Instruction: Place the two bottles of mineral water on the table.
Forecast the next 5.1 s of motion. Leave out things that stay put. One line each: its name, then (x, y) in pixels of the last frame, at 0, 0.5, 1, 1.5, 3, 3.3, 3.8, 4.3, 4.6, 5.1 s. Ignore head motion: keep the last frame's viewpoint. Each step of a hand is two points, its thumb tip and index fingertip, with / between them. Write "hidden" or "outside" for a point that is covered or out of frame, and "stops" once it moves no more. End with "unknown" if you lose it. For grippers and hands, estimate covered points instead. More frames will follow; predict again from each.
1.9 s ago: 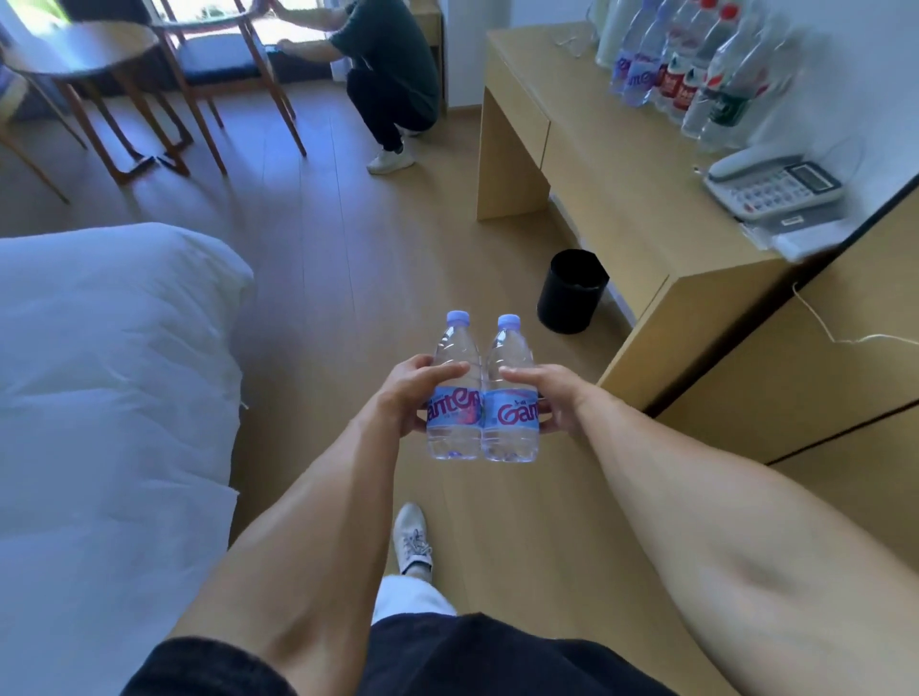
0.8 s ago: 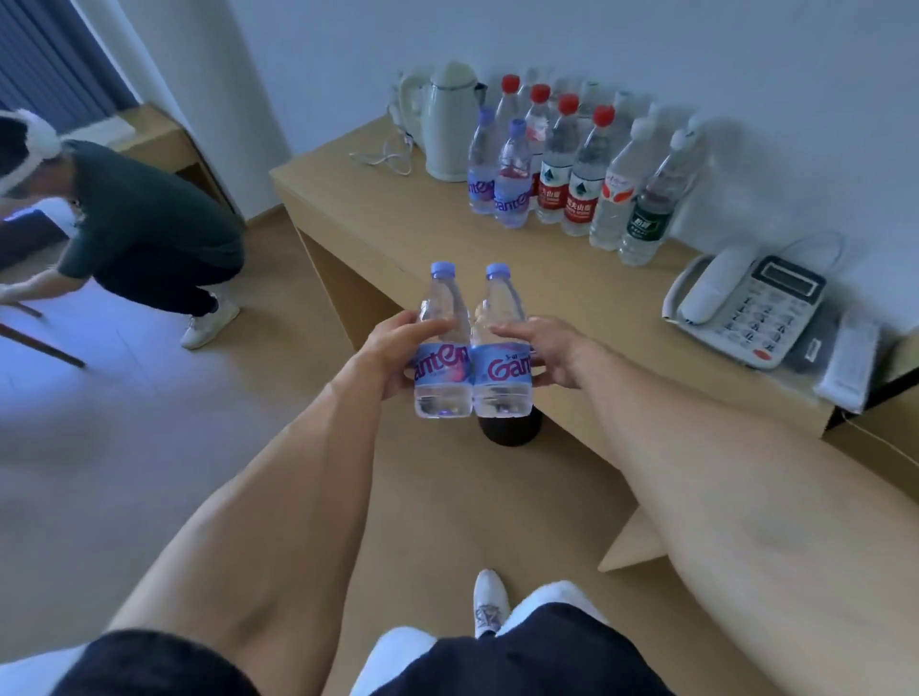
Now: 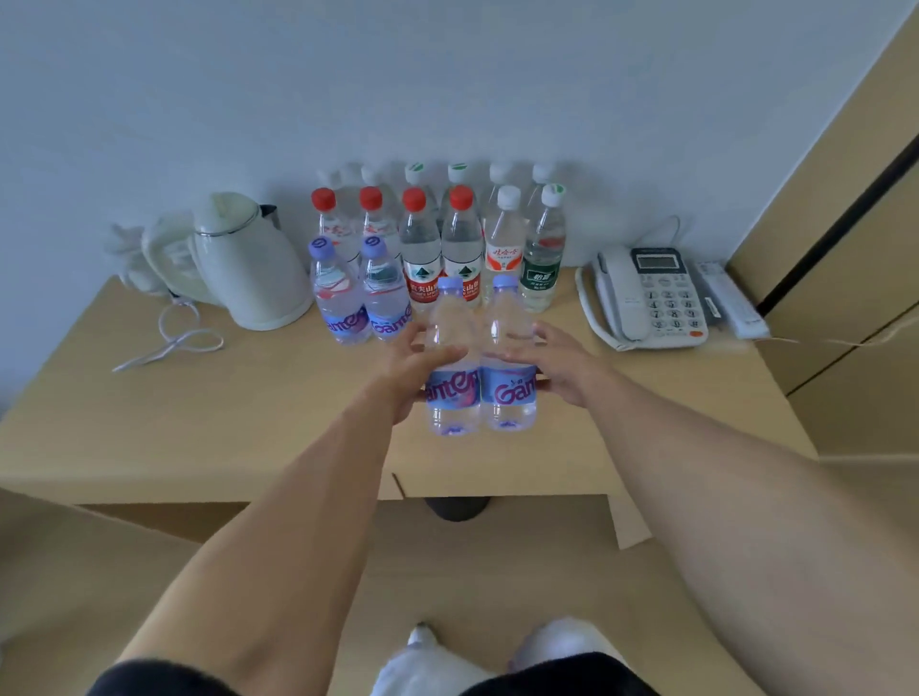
blue-capped Ganten water bottle: (452, 367) (409, 292) (413, 287) (402, 265) (380, 220) (385, 222) (389, 225) (399, 225) (412, 224) (445, 215)
blue-capped Ganten water bottle: (508, 363) (494, 330) (491, 337) (491, 337) (482, 300) (481, 299) (480, 300) stops
left hand: (467, 353)/(445, 332) (446, 349)/(430, 303) (443, 342)/(429, 294) (436, 295)/(434, 268) (429, 254)/(424, 230) (431, 255)/(426, 228) (428, 253)/(425, 229) (429, 253)/(425, 228) (427, 254)/(427, 229) (430, 222)/(423, 205)
right hand: (495, 355)/(507, 336) (479, 344)/(495, 307) (477, 346)/(492, 301) (482, 332)/(492, 288) (473, 284)/(487, 262) (469, 281)/(488, 261) (468, 275)/(490, 259) (467, 275)/(491, 260) (466, 276)/(489, 261) (493, 256)/(502, 234)

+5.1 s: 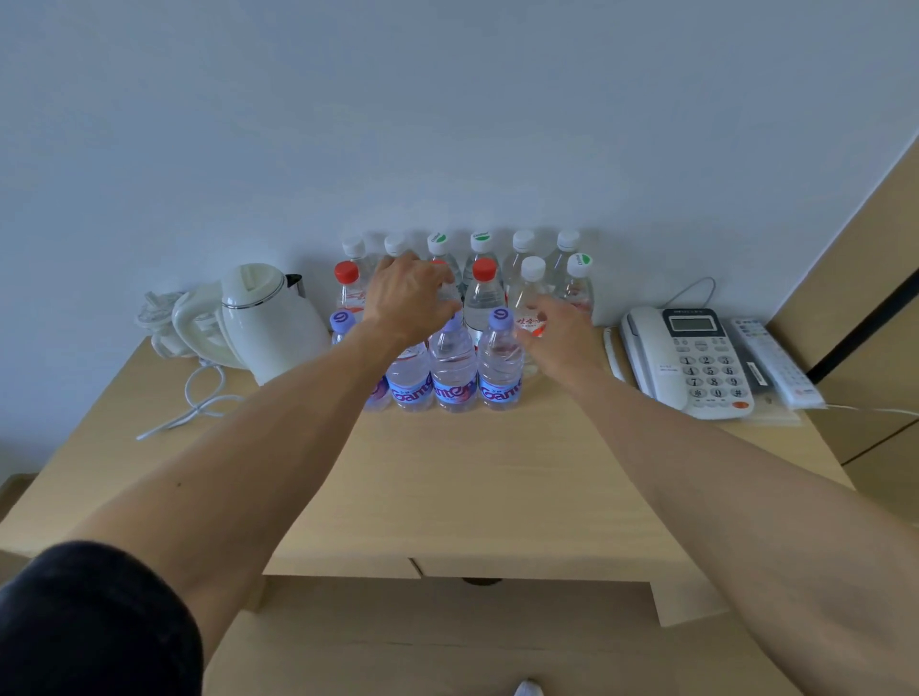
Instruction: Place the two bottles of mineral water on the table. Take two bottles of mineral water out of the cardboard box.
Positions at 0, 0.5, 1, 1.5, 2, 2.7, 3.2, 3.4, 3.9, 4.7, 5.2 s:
left hand: (452, 297)/(445, 278) (542, 234)/(528, 212) (744, 280)/(740, 247) outside outside unknown
right hand: (517, 329)/(525, 306) (615, 264)/(629, 249) (860, 322)/(897, 304) outside unknown

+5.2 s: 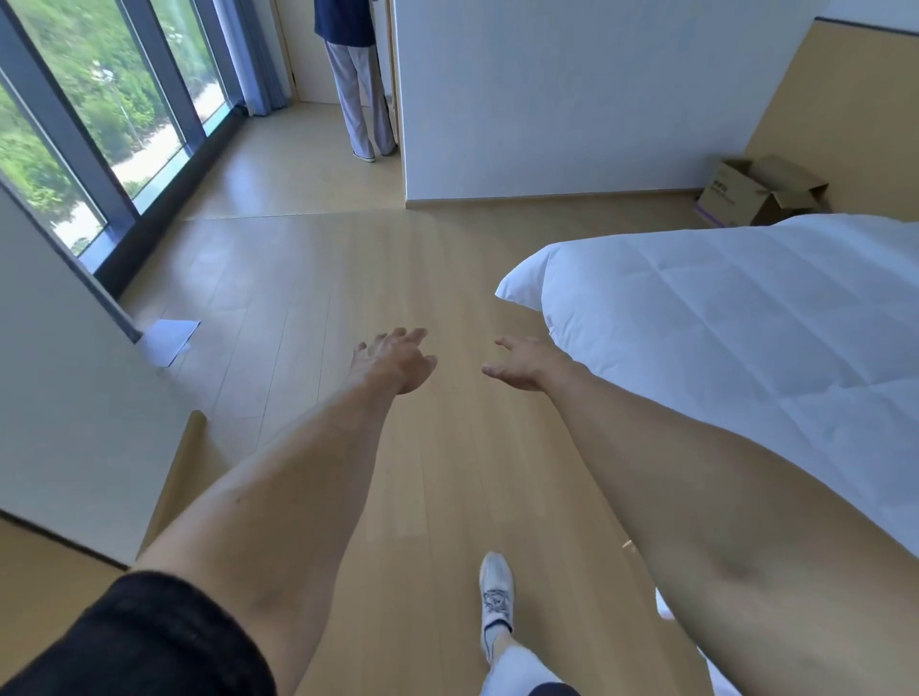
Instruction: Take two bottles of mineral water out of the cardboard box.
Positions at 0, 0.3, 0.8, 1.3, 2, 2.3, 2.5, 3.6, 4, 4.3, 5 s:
left hand: (432, 354)/(421, 328) (442, 259)/(432, 244) (442, 198)/(435, 191) (432, 148)/(433, 142) (476, 106)/(477, 102) (511, 101)/(513, 99) (537, 99)/(541, 97) (651, 91)/(657, 91) (683, 91)/(689, 92) (710, 94)/(716, 96) (755, 103)/(758, 105)
right hand: (484, 363)/(499, 336) (482, 265)/(494, 250) (468, 206)/(477, 197) (459, 156)/(469, 151) (500, 117)/(508, 113) (529, 112)/(540, 111) (554, 110)/(566, 109) (659, 99)/(673, 100) (696, 95)/(709, 98) (722, 97)/(735, 99) (768, 104)/(778, 108)

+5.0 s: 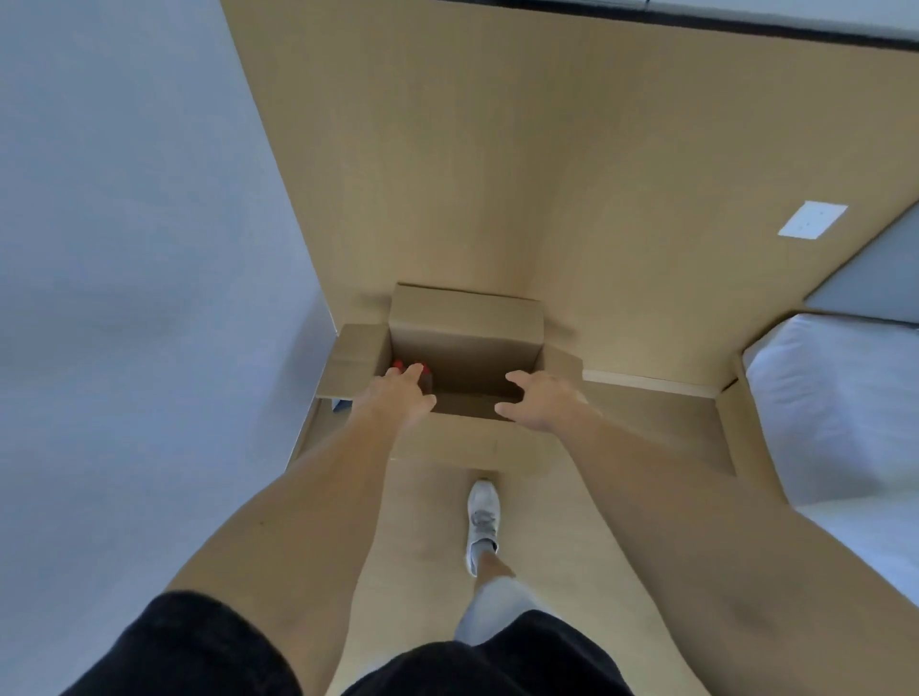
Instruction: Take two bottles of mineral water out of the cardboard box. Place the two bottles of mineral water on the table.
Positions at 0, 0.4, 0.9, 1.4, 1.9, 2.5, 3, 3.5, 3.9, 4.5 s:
red-capped bottle with white and red label: (398, 369) (398, 369) (398, 369) (398, 369) (400, 378) (407, 379) (429, 376) (454, 334) (491, 293) (565, 257)
small red-capped bottle with red label: (425, 377) (425, 377) (425, 377) (425, 377) (429, 380) (459, 393) (469, 374) (489, 336) (520, 305) (585, 286)
left hand: (429, 394)/(419, 366) (427, 330)/(412, 315) (416, 366)/(395, 366) (410, 385)/(395, 389) (409, 389)/(394, 394) (416, 385)/(402, 392) (434, 387)/(422, 388) (453, 341)/(451, 350) (498, 302)/(494, 308) (569, 279)/(572, 271)
right hand: (498, 403)/(510, 373) (463, 338)/(471, 326) (447, 381)/(456, 373) (426, 394)/(436, 382) (427, 393)/(436, 387) (457, 406)/(464, 396) (465, 390)/(472, 381) (488, 346)/(493, 344) (519, 307)/(523, 318) (583, 299)/(586, 299)

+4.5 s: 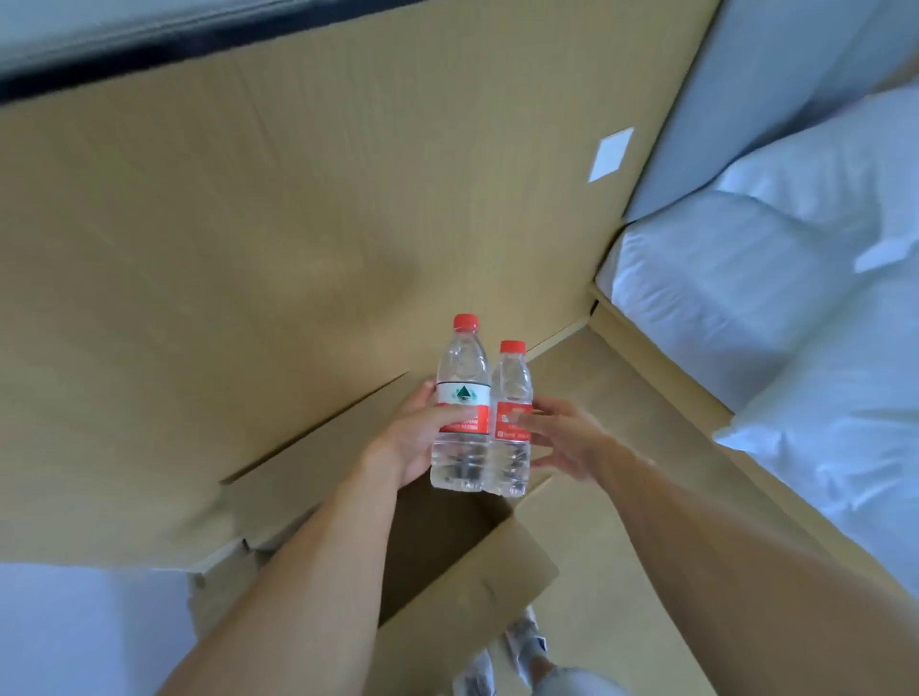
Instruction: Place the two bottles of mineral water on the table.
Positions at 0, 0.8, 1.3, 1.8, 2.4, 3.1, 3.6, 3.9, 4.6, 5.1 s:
red-capped bottle with white and red label: (462, 409) outside hidden hidden hidden hidden hidden hidden hidden hidden
small red-capped bottle with red label: (510, 422) outside hidden hidden hidden hidden hidden hidden hidden hidden
left hand: (480, 421)/(467, 393) outside unknown
right hand: (509, 425)/(506, 412) outside unknown

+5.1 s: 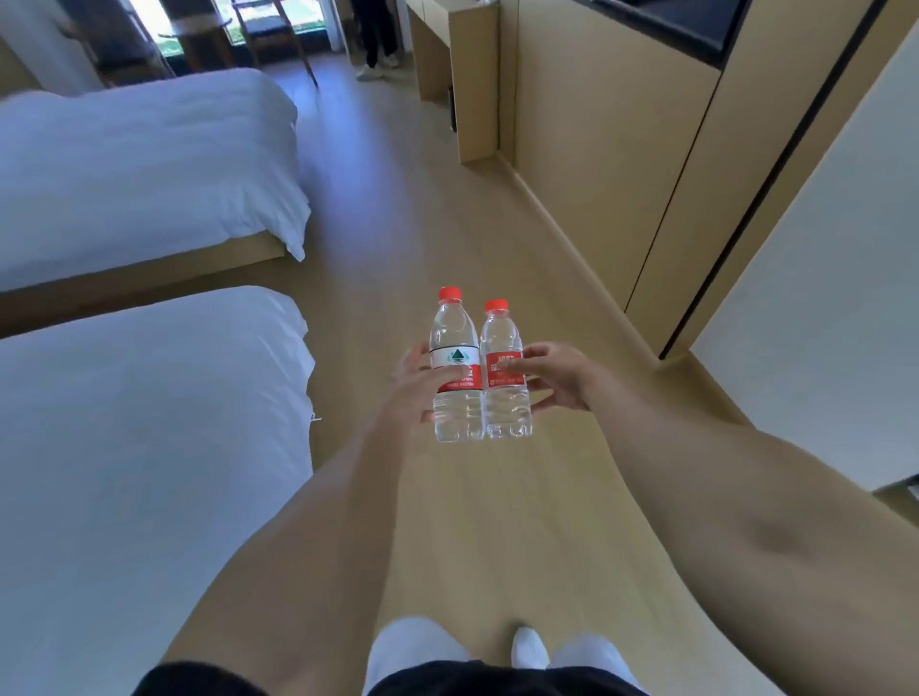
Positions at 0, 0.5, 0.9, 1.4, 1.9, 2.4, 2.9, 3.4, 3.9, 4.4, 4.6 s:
red-capped bottle with white and red label: (455, 367) (402, 261) (368, 188) (358, 135) (346, 89) (336, 63) (334, 48) (342, 23) (354, 8) outside outside
small red-capped bottle with red label: (504, 370) (441, 264) (399, 188) (382, 135) (368, 90) (354, 61) (351, 48) (356, 23) (367, 9) outside outside
left hand: (469, 373)/(451, 347) (412, 261)/(397, 247) (375, 188)/(364, 175) (362, 129)/(353, 126) (350, 83)/(340, 81) (338, 58)/(332, 54) (336, 43)/(332, 42) (343, 17)/(339, 19) (355, 3)/(354, 4) outside outside
right hand: (497, 371)/(503, 367) (434, 262)/(441, 265) (391, 182)/(400, 189) (377, 130)/(383, 137) (362, 83)/(369, 92) (349, 57)/(355, 60) (346, 43)/(353, 49) (352, 18)/(357, 23) (363, 4)/(369, 9) outside outside

